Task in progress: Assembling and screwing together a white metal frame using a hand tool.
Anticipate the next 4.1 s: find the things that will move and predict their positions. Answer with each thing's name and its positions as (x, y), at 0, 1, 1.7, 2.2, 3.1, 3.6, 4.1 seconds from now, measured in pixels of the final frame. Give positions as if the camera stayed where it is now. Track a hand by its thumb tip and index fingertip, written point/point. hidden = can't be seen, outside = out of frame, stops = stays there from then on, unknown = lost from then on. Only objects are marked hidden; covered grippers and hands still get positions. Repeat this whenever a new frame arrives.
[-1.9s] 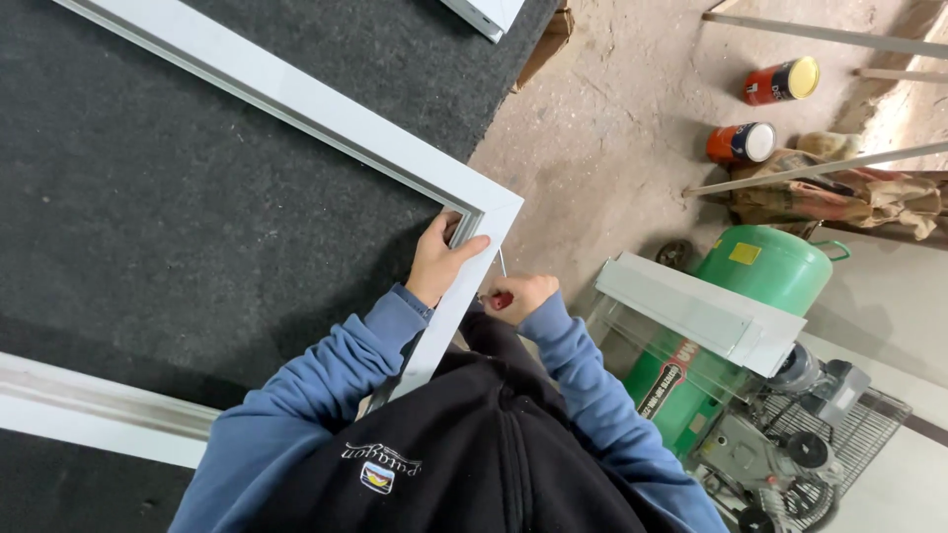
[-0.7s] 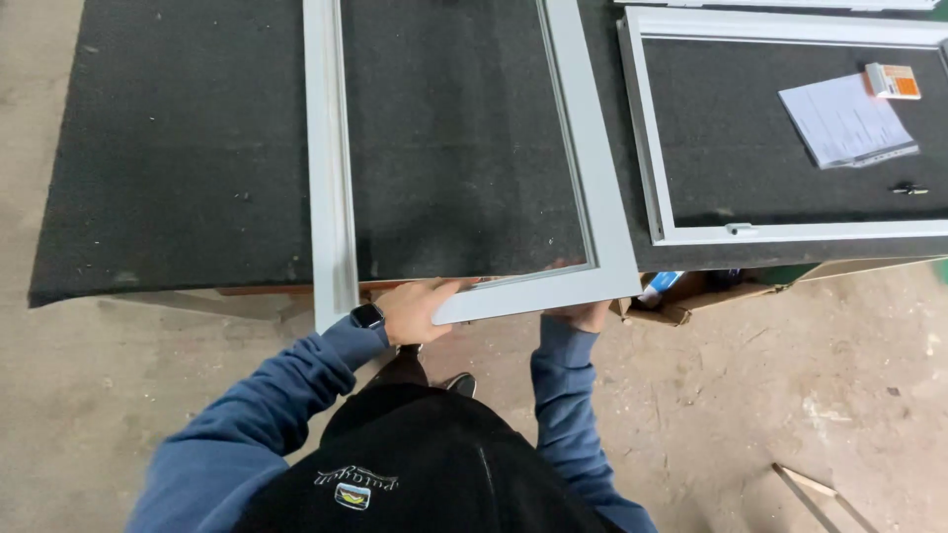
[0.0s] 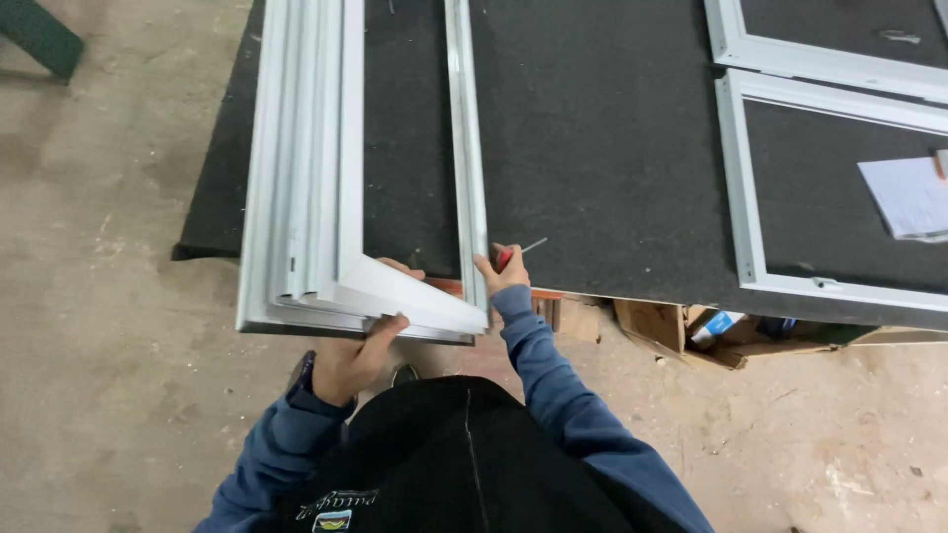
white rectangular metal frame: (370, 155) (470, 170) (511, 241) (517, 242) (525, 247) (513, 243) (506, 241)
red T-handle hex key: (507, 256) (619, 266) (663, 299) (557, 366) (488, 401) (480, 391) (479, 392)
left hand: (408, 325)/(406, 279) (362, 217)/(340, 169) (387, 283)/(365, 246) (411, 337)/(408, 311) (410, 336)/(405, 304) (401, 336)/(397, 329) (395, 351)/(399, 330)
right hand: (476, 258)/(497, 250) (594, 276)/(610, 265) (637, 293)/(657, 292) (541, 371)/(548, 354) (480, 406)/(478, 390) (474, 400)/(470, 388) (474, 396)/(467, 384)

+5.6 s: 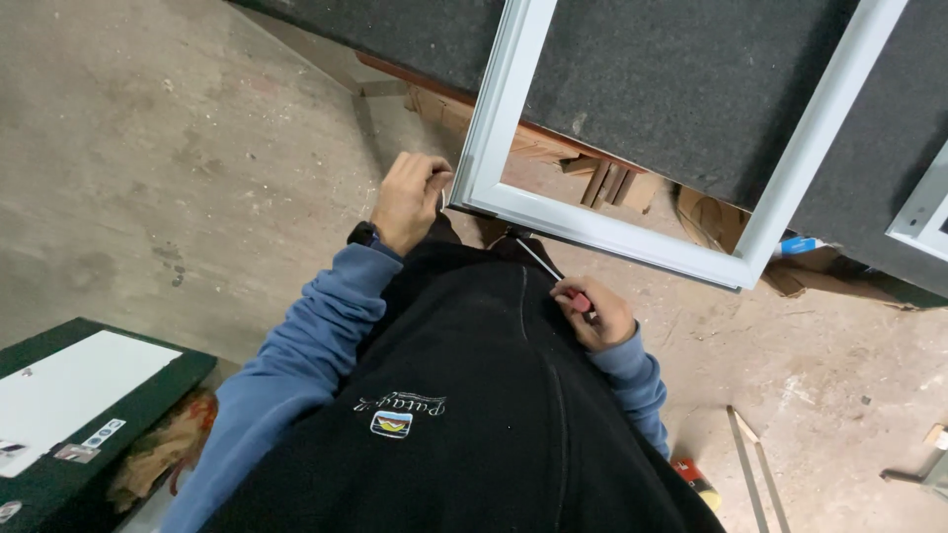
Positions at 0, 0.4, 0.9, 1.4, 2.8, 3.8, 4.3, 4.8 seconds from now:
white rectangular metal frame: (659, 126) (670, 128) (673, 131) (696, 146) (708, 153) (715, 108) (709, 119) (712, 134)
red T-handle hex key: (572, 295) (573, 299) (550, 267) (540, 271) (562, 269) (581, 279) (572, 289) (565, 281)
left hand: (449, 182)/(448, 176) (465, 210)/(470, 194) (468, 154)/(477, 160) (528, 193)/(526, 186) (540, 206)/(538, 183) (548, 213)/(551, 199) (546, 216)/(551, 198) (517, 206)/(532, 194)
right hand: (562, 302)/(560, 288) (560, 303)/(559, 289) (539, 271)/(539, 252) (542, 265)/(533, 243) (545, 263)/(538, 246) (588, 288)/(578, 270) (563, 289)/(586, 272) (567, 292)/(569, 270)

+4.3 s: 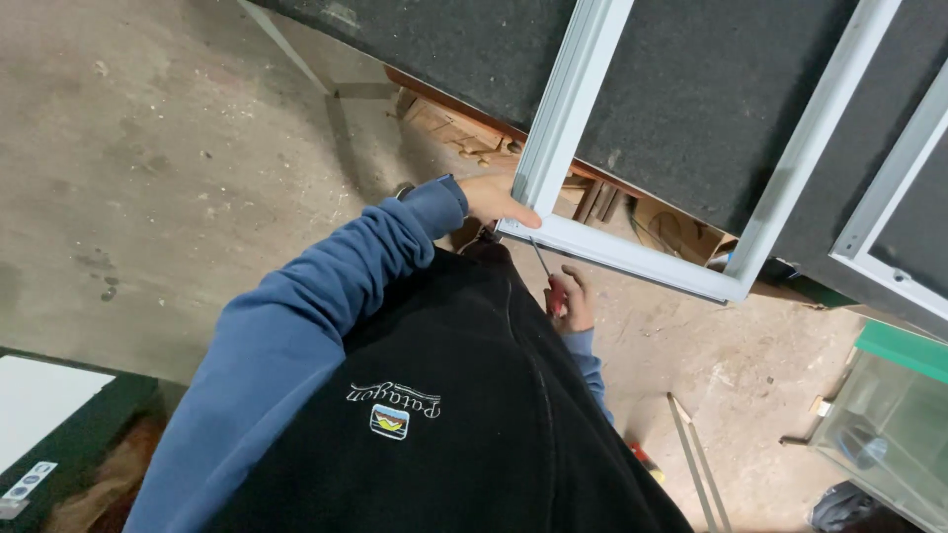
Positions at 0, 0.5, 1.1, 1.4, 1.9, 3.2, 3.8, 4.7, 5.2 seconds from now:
white rectangular metal frame: (684, 133) (687, 148) (684, 159) (690, 150) (690, 156) (648, 177) (648, 178) (645, 161) (650, 160)
red T-handle hex key: (554, 292) (545, 284) (553, 277) (566, 272) (579, 268) (546, 274) (541, 273) (524, 276) (515, 285)
left hand: (536, 222)/(537, 204) (506, 211)/(518, 200) (501, 202)/(504, 196) (515, 197)/(523, 169) (524, 210)/(522, 201) (490, 196)/(490, 194) (526, 197)/(515, 180) (503, 209)/(501, 196) (503, 209)/(500, 196)
right hand: (545, 292)/(568, 275) (549, 295)/(549, 273) (571, 284)/(569, 267) (565, 284)/(583, 270) (577, 280)/(597, 270) (547, 283)/(549, 281) (539, 284)/(541, 280) (533, 280)/(552, 268) (526, 287)/(514, 279)

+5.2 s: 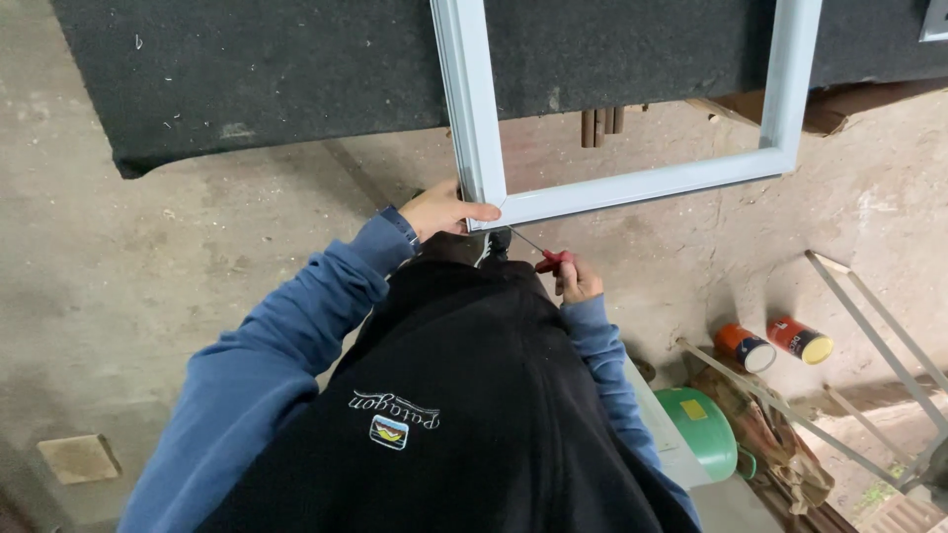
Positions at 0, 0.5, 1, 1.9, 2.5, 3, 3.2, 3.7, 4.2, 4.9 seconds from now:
white rectangular metal frame: (630, 92) (626, 90) (624, 94) (627, 94) (610, 43) (614, 64) (607, 65) (626, 70) (635, 80) (640, 72)
red T-handle hex key: (551, 259) (551, 257) (553, 252) (551, 249) (544, 243) (528, 235) (529, 238) (555, 241) (566, 237) (569, 263)
left hand: (492, 214)/(492, 191) (488, 213)/(488, 183) (488, 212)/(488, 191) (470, 220)/(472, 220) (461, 213)/(464, 210) (464, 215)/(466, 212) (464, 216)/(467, 212) (505, 203)/(479, 150) (514, 210)/(492, 152) (502, 200)/(471, 113)
right hand: (562, 260)/(550, 252) (570, 249)/(555, 243) (560, 259)/(561, 241) (577, 229)/(554, 243) (524, 269)/(553, 224) (528, 225)/(527, 236) (525, 225)/(529, 244) (546, 240)/(569, 231) (554, 235)/(575, 230) (570, 265)/(586, 243)

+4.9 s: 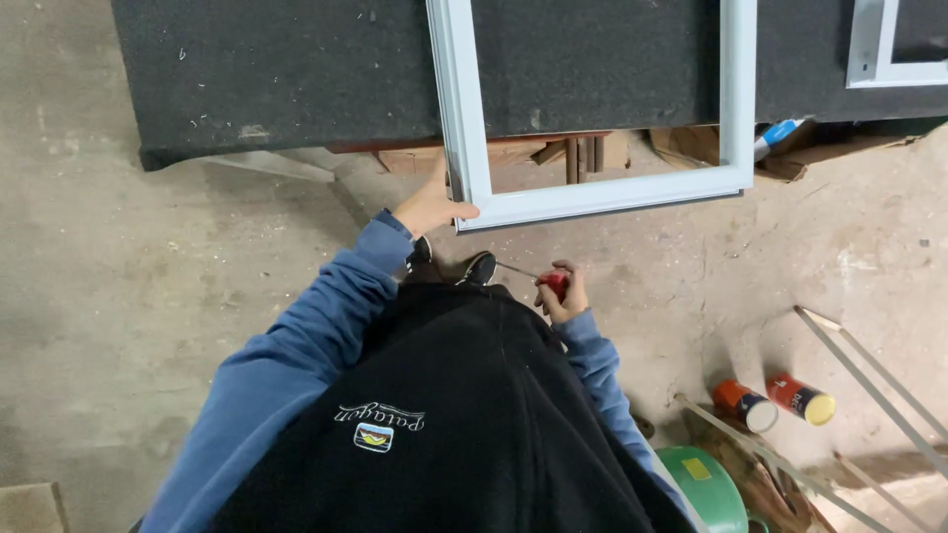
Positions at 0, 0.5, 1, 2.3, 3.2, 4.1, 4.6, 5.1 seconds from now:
white rectangular metal frame: (597, 98) (603, 105) (595, 105) (632, 118) (625, 123) stops
red T-handle hex key: (548, 281) (526, 288) (523, 275) (528, 261) (526, 260) (529, 268) (515, 262) (516, 250)
left hand: (477, 209)/(452, 134) (459, 215)/(461, 160) (478, 249)/(489, 227) (482, 218)/(484, 206) (489, 204)/(490, 228) (492, 202)/(492, 232) (477, 177)/(496, 229) (481, 177)/(505, 224)
right hand: (549, 283)/(563, 262) (522, 301)/(532, 278) (516, 277)/(534, 271) (554, 289)/(547, 284) (549, 293)/(546, 287) (551, 299)/(550, 294) (540, 292)/(541, 287) (535, 291)/(538, 287)

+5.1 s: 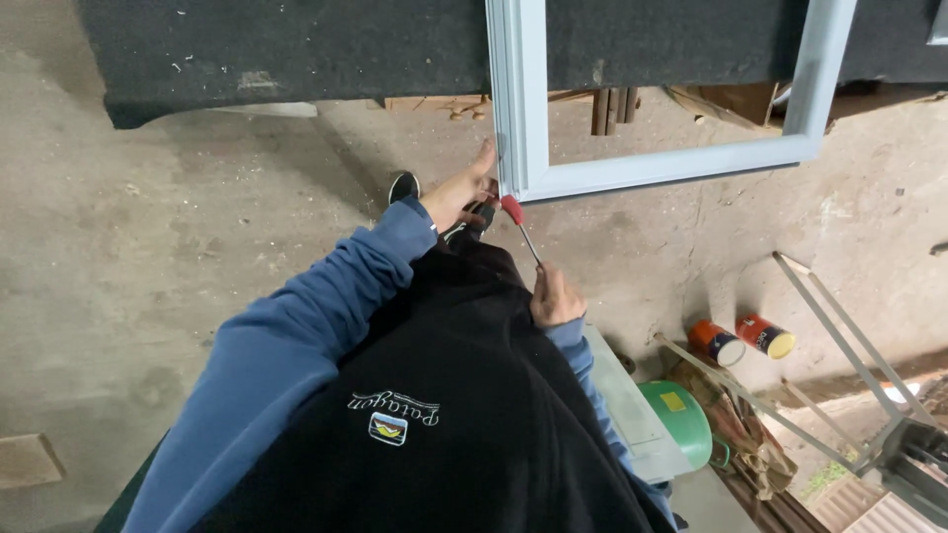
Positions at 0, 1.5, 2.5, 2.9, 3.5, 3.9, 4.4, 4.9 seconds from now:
white rectangular metal frame: (664, 86) (665, 77) (622, 1) outside outside (696, 12) (618, 22) outside
red T-handle hex key: (518, 221) (540, 220) (655, 250) (633, 238) (635, 281) (703, 273) (602, 268) (605, 257)
left hand: (484, 138)/(506, 191) (499, 168)/(505, 186) (664, 171)/(652, 142) (649, 170)/(641, 167) (637, 185)/(636, 158) (702, 277)/(733, 262) (640, 196)/(626, 205) (654, 186)/(628, 182)
right hand: (537, 266)/(541, 262) (557, 265)/(559, 262) (635, 291)/(627, 287) (625, 282)/(619, 277) (637, 286)/(635, 279) (700, 293)/(694, 264) (607, 258)/(599, 241) (616, 244)/(601, 224)

